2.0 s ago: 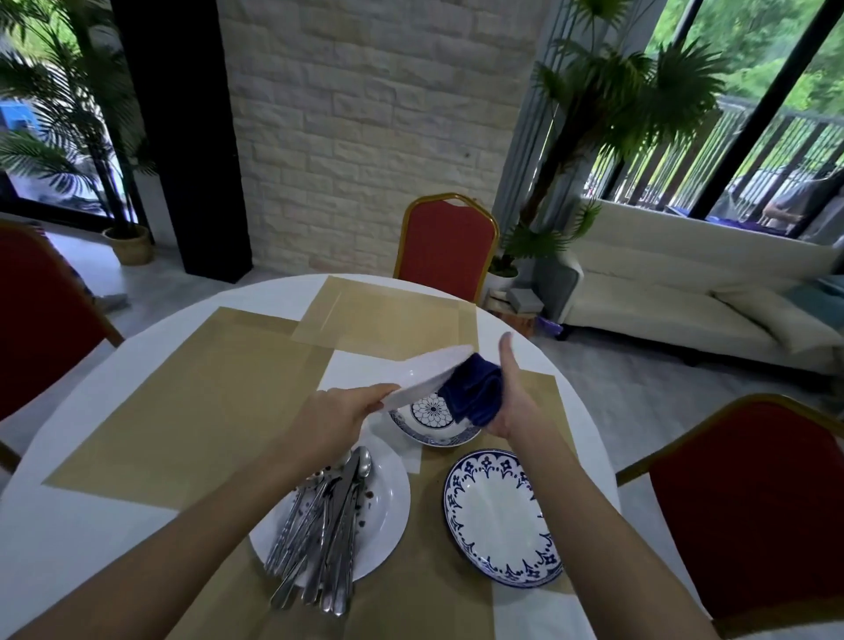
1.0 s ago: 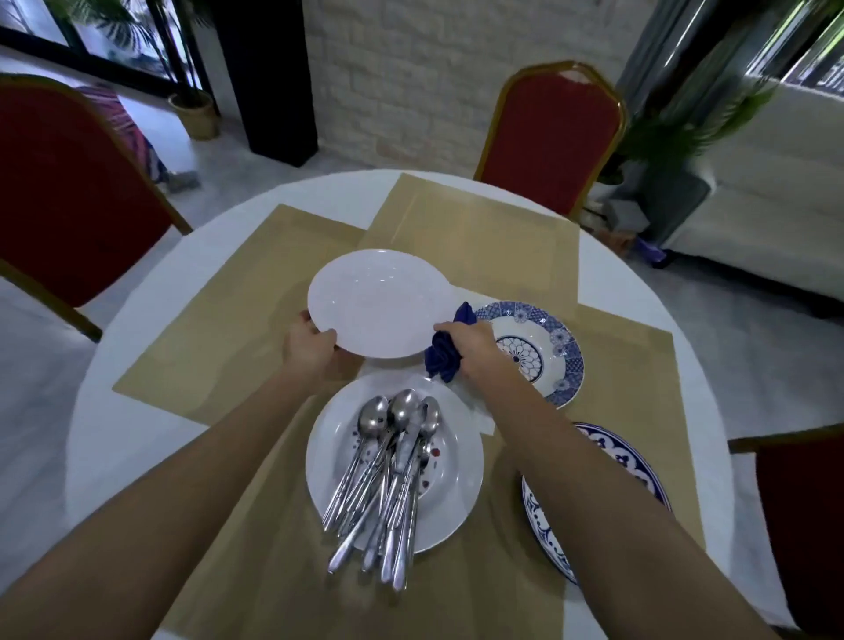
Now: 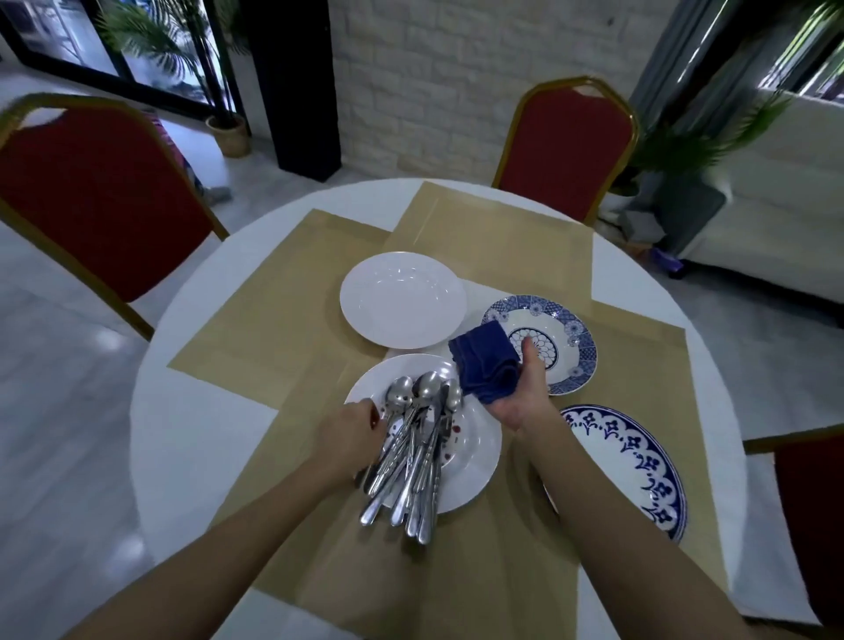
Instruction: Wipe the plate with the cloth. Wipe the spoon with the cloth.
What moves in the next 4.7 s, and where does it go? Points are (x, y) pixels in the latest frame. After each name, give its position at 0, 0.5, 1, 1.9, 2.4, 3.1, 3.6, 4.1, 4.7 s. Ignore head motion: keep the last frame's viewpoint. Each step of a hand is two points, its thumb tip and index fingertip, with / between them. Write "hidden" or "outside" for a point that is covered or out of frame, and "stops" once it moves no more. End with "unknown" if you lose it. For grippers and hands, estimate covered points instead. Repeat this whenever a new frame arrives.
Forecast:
dark blue cloth: (485, 360) (480, 398) (492, 364) (528, 410) (648, 462) (715, 531) (710, 518) (663, 546) (694, 617)
silver spoon: hidden (375, 438) (464, 459) (537, 522) outside outside outside (778, 612) (682, 585)
left hand: (382, 413)/(374, 419) (372, 417)/(372, 428) (440, 407)/(458, 424) (493, 428)/(498, 469) (592, 479)/(596, 517) (663, 559)/(663, 577) (639, 499)/(645, 508) (608, 457)/(606, 452) (589, 491)/(594, 507)
right hand: (519, 332)/(476, 340) (491, 370)/(458, 375) (486, 377)/(485, 353) (518, 428)/(510, 394) (631, 475)/(628, 436) (678, 520)/(726, 496) (706, 491)/(713, 474) (666, 507)/(645, 494) (678, 594)/(672, 568)

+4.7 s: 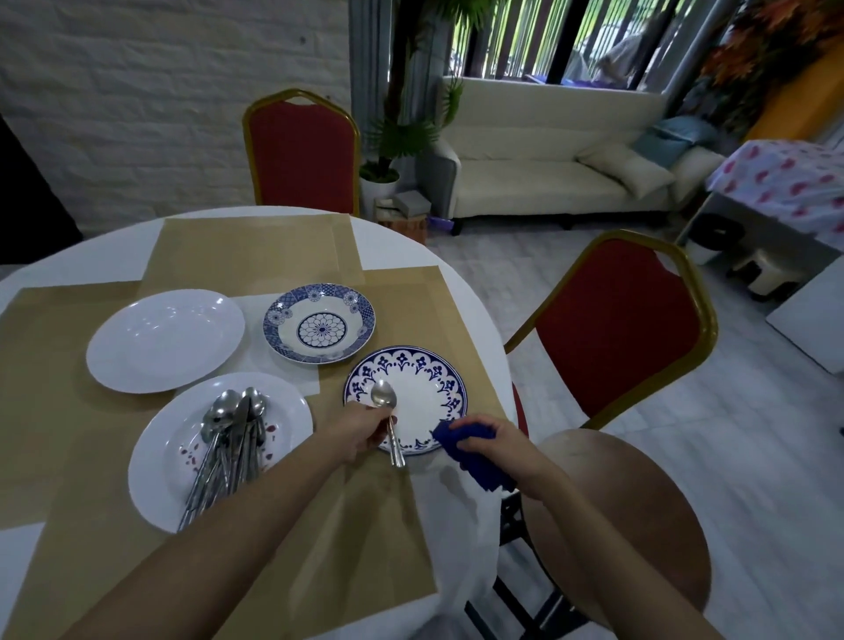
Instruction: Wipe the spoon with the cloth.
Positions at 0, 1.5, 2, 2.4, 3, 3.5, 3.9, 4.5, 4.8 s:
dark blue cloth: (471, 453) (295, 422) (240, 387) (273, 343) (326, 360) (321, 358) (341, 369) (362, 386) (361, 375)
silver spoon: hidden (177, 450) (216, 424) (241, 394) (266, 382) (262, 403) (247, 387) (297, 396) (339, 394)
left hand: (389, 413)/(393, 422) (154, 467)/(151, 472) (190, 446)/(222, 441) (208, 416)/(240, 414) (222, 408)/(243, 397) (234, 421)/(256, 408) (205, 393)/(234, 395) (298, 389)/(316, 397) (340, 394)/(356, 415)
right hand: (457, 444)/(449, 430) (273, 399)/(284, 402) (247, 384)/(237, 363) (277, 355)/(268, 336) (306, 348)/(326, 326) (302, 343)/(313, 334) (314, 365)/(325, 350) (348, 370)/(354, 357) (350, 372)/(338, 352)

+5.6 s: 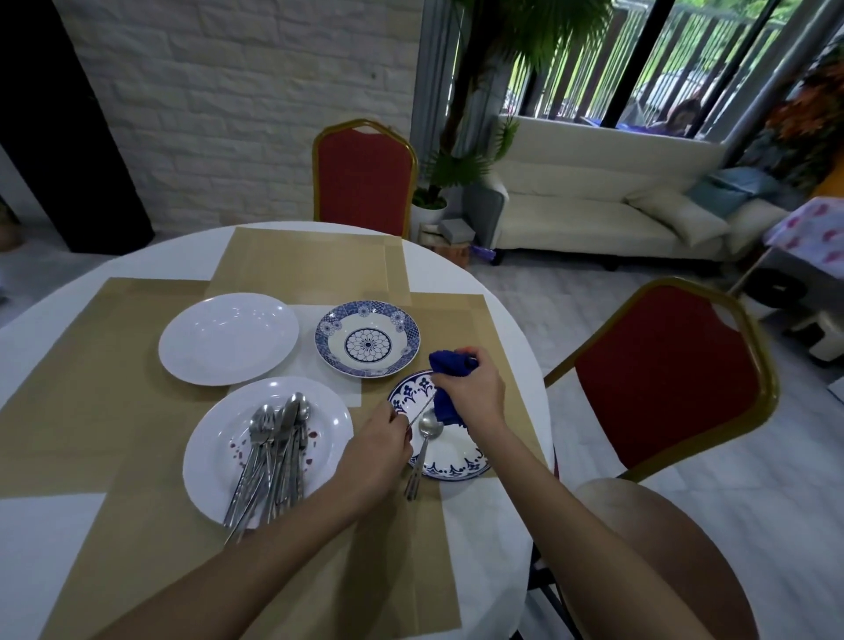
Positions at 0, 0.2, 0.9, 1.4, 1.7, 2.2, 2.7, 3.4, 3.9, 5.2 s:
dark blue cloth: (450, 376) (464, 381) (505, 414) (509, 465) (533, 490) (505, 468) (410, 425) (350, 436) (356, 435) (329, 397)
silver spoon: (407, 406) (436, 411) (472, 426) (471, 428) (466, 451) (463, 454) (451, 457) (434, 460) stops
left hand: (408, 430)/(402, 428) (419, 428)/(424, 443) (441, 425)/(448, 435) (462, 425)/(470, 423) (451, 444)/(462, 464) (445, 453)/(442, 458) (291, 437)/(296, 424) (275, 466)/(271, 465) (275, 467)/(265, 487) (292, 422)/(310, 424)
right hand: (432, 373)/(454, 351) (448, 379)/(468, 354) (486, 404)/(502, 385) (497, 450)/(523, 434) (536, 461)/(545, 461) (513, 437)/(507, 445) (408, 404)/(395, 406) (356, 394)/(330, 415) (350, 401)/(337, 420) (318, 394)/(319, 371)

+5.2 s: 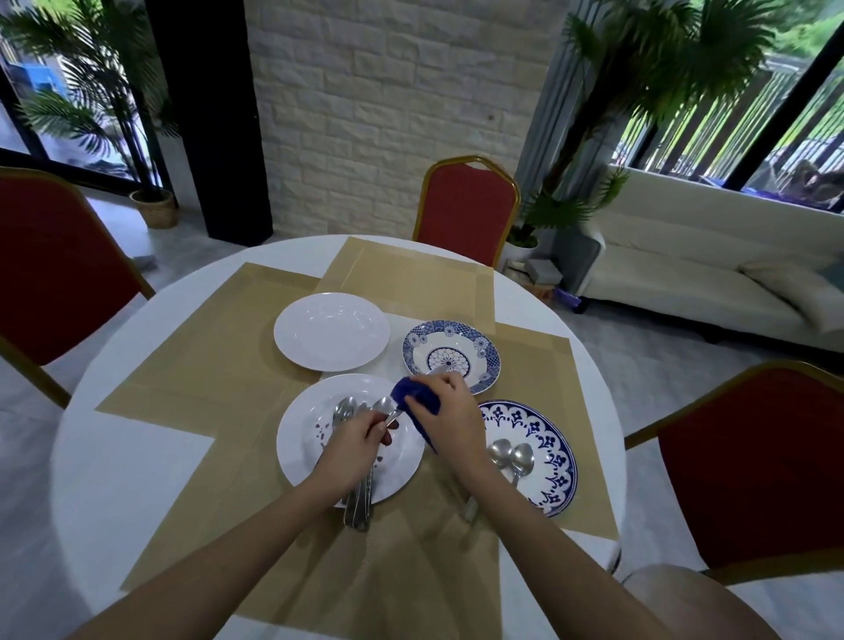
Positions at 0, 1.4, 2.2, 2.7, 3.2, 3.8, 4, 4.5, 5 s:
dark blue cloth: (415, 401) (449, 411) (450, 376) (450, 385) (458, 395) (558, 463) (554, 503) (555, 540) (557, 540)
silver table knife: (392, 418) (367, 391) (421, 416) (422, 413) (418, 432) (490, 433) (494, 427) (484, 450) (485, 472)
left hand: (380, 415)/(394, 421) (368, 399)/(379, 413) (408, 426)/(412, 445) (414, 432)/(414, 439) (416, 436)/(424, 459) (497, 439)/(514, 451) (506, 436)/(516, 440) (479, 448)/(475, 468) (489, 459)/(474, 475)
right hand: (407, 396)/(411, 375) (453, 379)/(457, 379) (435, 370)/(443, 349) (440, 364)/(460, 359) (447, 377)/(465, 365) (562, 438)/(589, 442) (556, 475)/(582, 476) (577, 507)/(572, 505) (587, 505)/(551, 507)

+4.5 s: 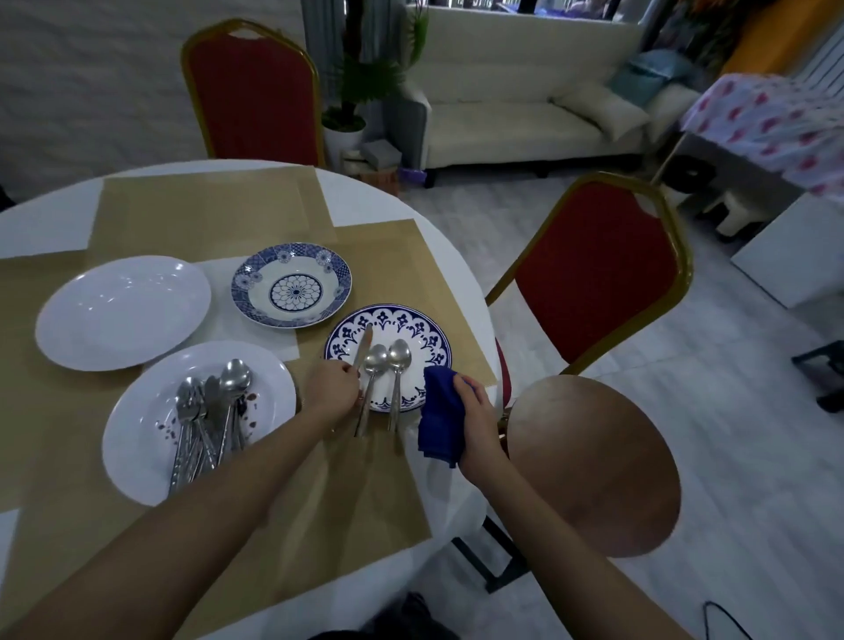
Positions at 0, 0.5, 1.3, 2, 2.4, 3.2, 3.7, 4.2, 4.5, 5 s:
dark blue cloth: (442, 414) (443, 414) (314, 394) (293, 412) (279, 401) (198, 343) (224, 300) (237, 307) (247, 309) (271, 311)
silver table knife: (357, 366) (367, 386) (351, 383) stops
silver spoon: (228, 414) (228, 414) (228, 414) (228, 414) (219, 415) (161, 392) (175, 372) (160, 375) (183, 380) (170, 368)
left hand: (351, 367)/(355, 386) (364, 372)/(357, 393) (197, 444)/(196, 432) (220, 435)/(221, 431) (231, 428)/(224, 439) (167, 392)/(197, 401) (174, 385)/(201, 394) (174, 378)/(191, 395) (186, 381)/(197, 408) (156, 357)/(167, 372)
right hand: (451, 380)/(449, 378) (457, 375)/(432, 387) (311, 368)/(291, 382) (273, 389)/(265, 401) (257, 380)/(266, 378) (184, 357)/(172, 329) (214, 299)/(216, 265) (218, 287)/(219, 270) (221, 301)/(226, 282) (245, 312)/(248, 282)

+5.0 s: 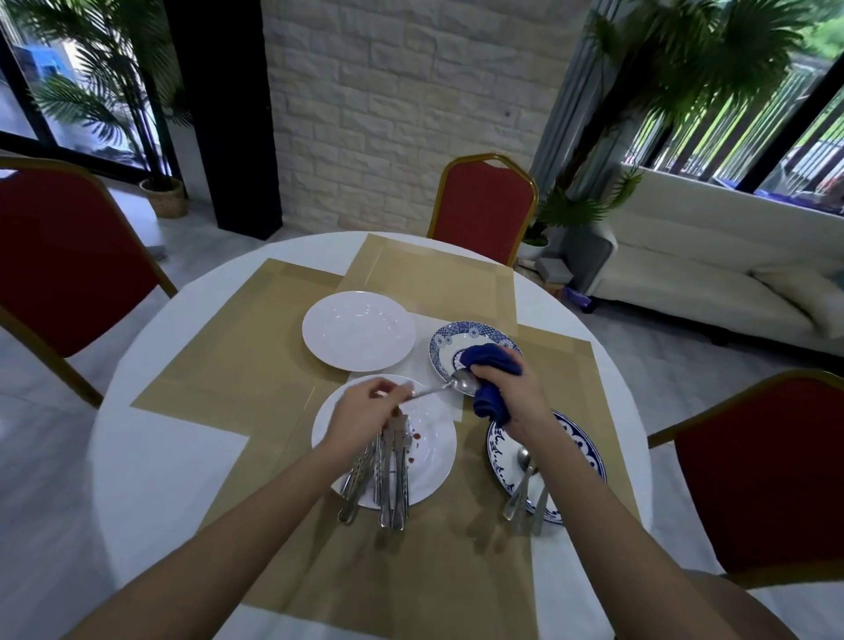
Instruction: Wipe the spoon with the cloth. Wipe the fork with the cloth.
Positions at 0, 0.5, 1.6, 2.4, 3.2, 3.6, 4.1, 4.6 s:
dark blue cloth: (489, 379) (474, 412) (474, 380) (477, 441) (595, 527) (610, 530) (535, 466) (462, 441)
silver spoon: (425, 392) (399, 385) (447, 400) (448, 409) (508, 456) (520, 467) (517, 455) (515, 444)
left hand: (410, 378)/(408, 392) (399, 372)/(416, 386) (438, 395)/(442, 410) (420, 411)/(426, 396) (506, 446)/(509, 457) (515, 459)/(511, 469) (439, 432)/(452, 432) (362, 445)/(352, 442)
right hand: (470, 371)/(482, 350) (464, 384)/(469, 375) (458, 393)/(464, 365) (454, 434)/(461, 414) (598, 493)/(594, 494) (615, 508)/(609, 492) (539, 444)/(538, 440) (455, 428)/(453, 423)

